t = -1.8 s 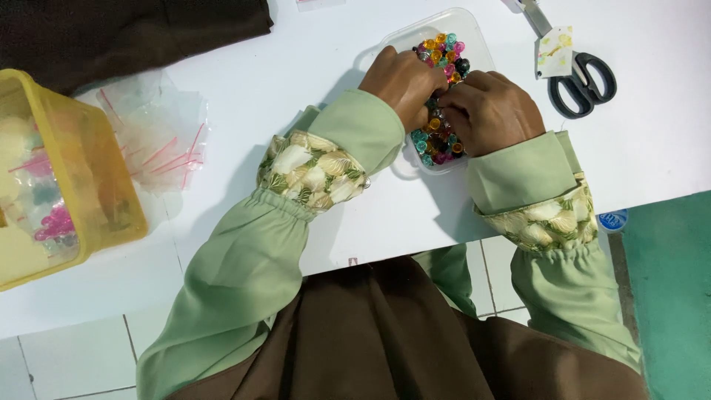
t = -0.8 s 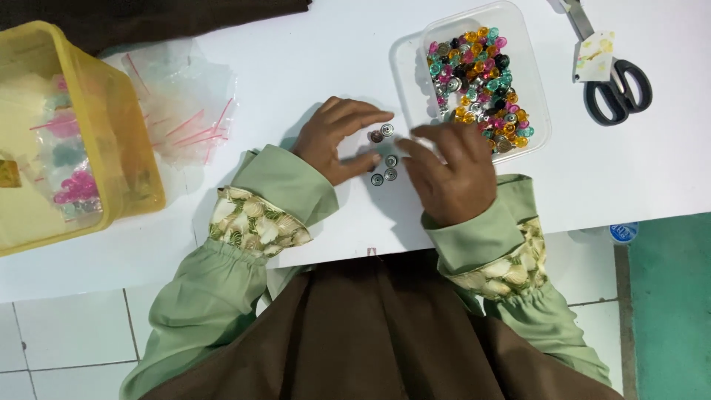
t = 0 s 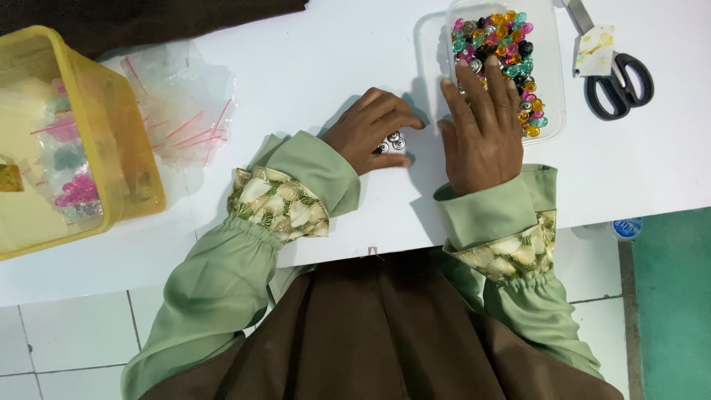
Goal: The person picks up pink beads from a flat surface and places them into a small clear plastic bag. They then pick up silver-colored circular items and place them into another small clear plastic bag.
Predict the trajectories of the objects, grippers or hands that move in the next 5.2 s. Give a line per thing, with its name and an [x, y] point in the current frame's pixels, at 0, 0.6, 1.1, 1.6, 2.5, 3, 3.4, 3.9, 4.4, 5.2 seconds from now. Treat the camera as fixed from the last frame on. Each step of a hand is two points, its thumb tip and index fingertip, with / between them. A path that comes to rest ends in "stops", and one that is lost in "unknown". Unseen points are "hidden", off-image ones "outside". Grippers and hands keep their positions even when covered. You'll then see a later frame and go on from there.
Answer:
left hand: [414, 164]/[419, 127] [375, 148]/[371, 141] [374, 136]/[367, 139] [362, 143]/[362, 131] [375, 159]/[372, 130] [392, 157]/[396, 129] [460, 113]/[476, 89] [464, 95]/[472, 105] [468, 89]/[477, 76] [360, 142]/[365, 133]
right hand: [449, 115]/[443, 82] [389, 145]/[385, 143] [394, 145]/[389, 142] [395, 149]/[391, 136] [391, 147]/[388, 132] [402, 151]/[393, 141] [483, 126]/[479, 116] [505, 117]/[494, 107] [518, 105]/[515, 94] [403, 134]/[394, 129]

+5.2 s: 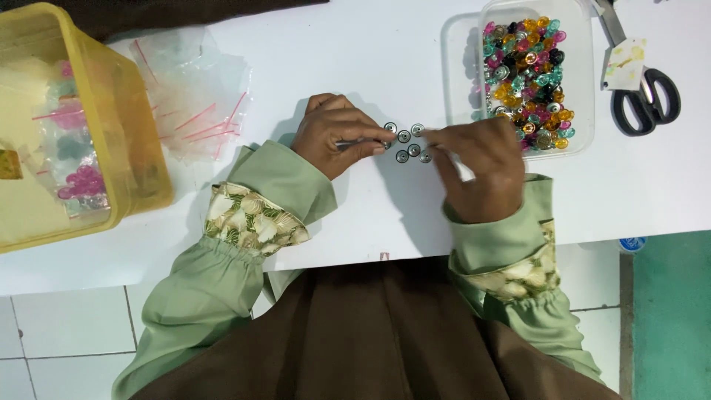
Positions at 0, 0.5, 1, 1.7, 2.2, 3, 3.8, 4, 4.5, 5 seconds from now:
cluster of round silver buttons: [409, 142] [405, 138] [397, 146] [391, 143] [391, 149] [383, 148] stops
left hand: [384, 145]/[391, 136] [384, 151]/[388, 145] [395, 176]/[398, 101] [379, 160]/[390, 112] [384, 163]/[395, 139] [376, 162]/[377, 136] [375, 159]/[374, 144] [374, 160]/[374, 141] [374, 153]/[374, 132] [375, 154]/[373, 133]
right hand: [433, 140]/[425, 135] [408, 159]/[401, 156] [412, 167]/[409, 132] [402, 152]/[391, 126] [402, 169]/[404, 145] [394, 148]/[391, 132] [405, 154]/[396, 130] [410, 153]/[400, 126] [403, 153]/[395, 130] [400, 155]/[389, 129]

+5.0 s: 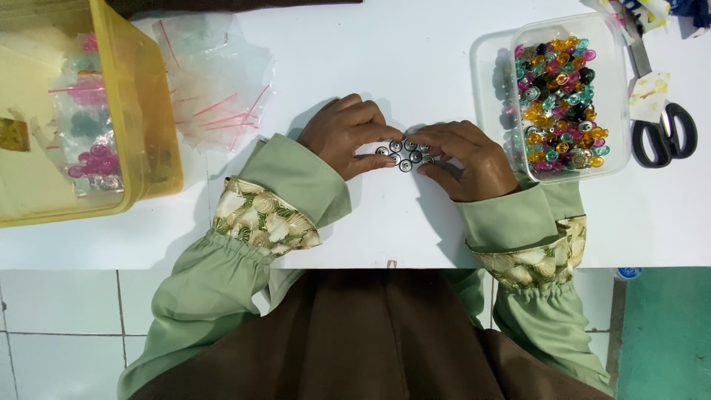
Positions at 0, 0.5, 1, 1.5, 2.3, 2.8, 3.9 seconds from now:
small clear zip bag: hidden hidden hidden hidden [196, 133] [311, 189] [376, 204]
left hand: [395, 161]/[396, 140] [392, 172]/[398, 137] [267, 173]/[224, 131] [251, 172]/[207, 136] [209, 198]/[104, 140] [307, 200]/[300, 193] [376, 213]/[364, 197]
right hand: [420, 164]/[413, 137] [420, 163]/[411, 137] [342, 185]/[326, 158] [216, 123]/[183, 91] [216, 143]/[212, 142] [322, 194]/[318, 171] [380, 202]/[398, 204]

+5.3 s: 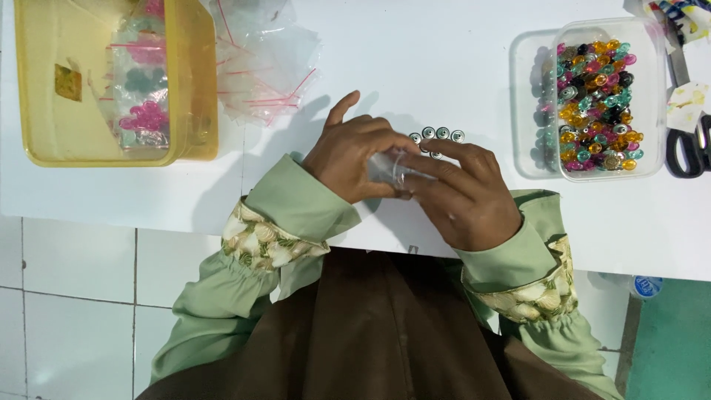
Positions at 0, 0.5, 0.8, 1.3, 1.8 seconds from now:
small clear zip bag: [388, 169] [408, 106] [413, 116] stops
cluster of round silver buttons: [437, 139] [430, 141] [423, 152] stops
left hand: [409, 198]/[414, 151] [433, 129]/[423, 90] [434, 145]/[426, 99] stops
right hand: [412, 184]/[402, 182] [437, 149]/[411, 131] [432, 141]/[426, 139] [451, 118]/[444, 112] [438, 111]/[425, 108]

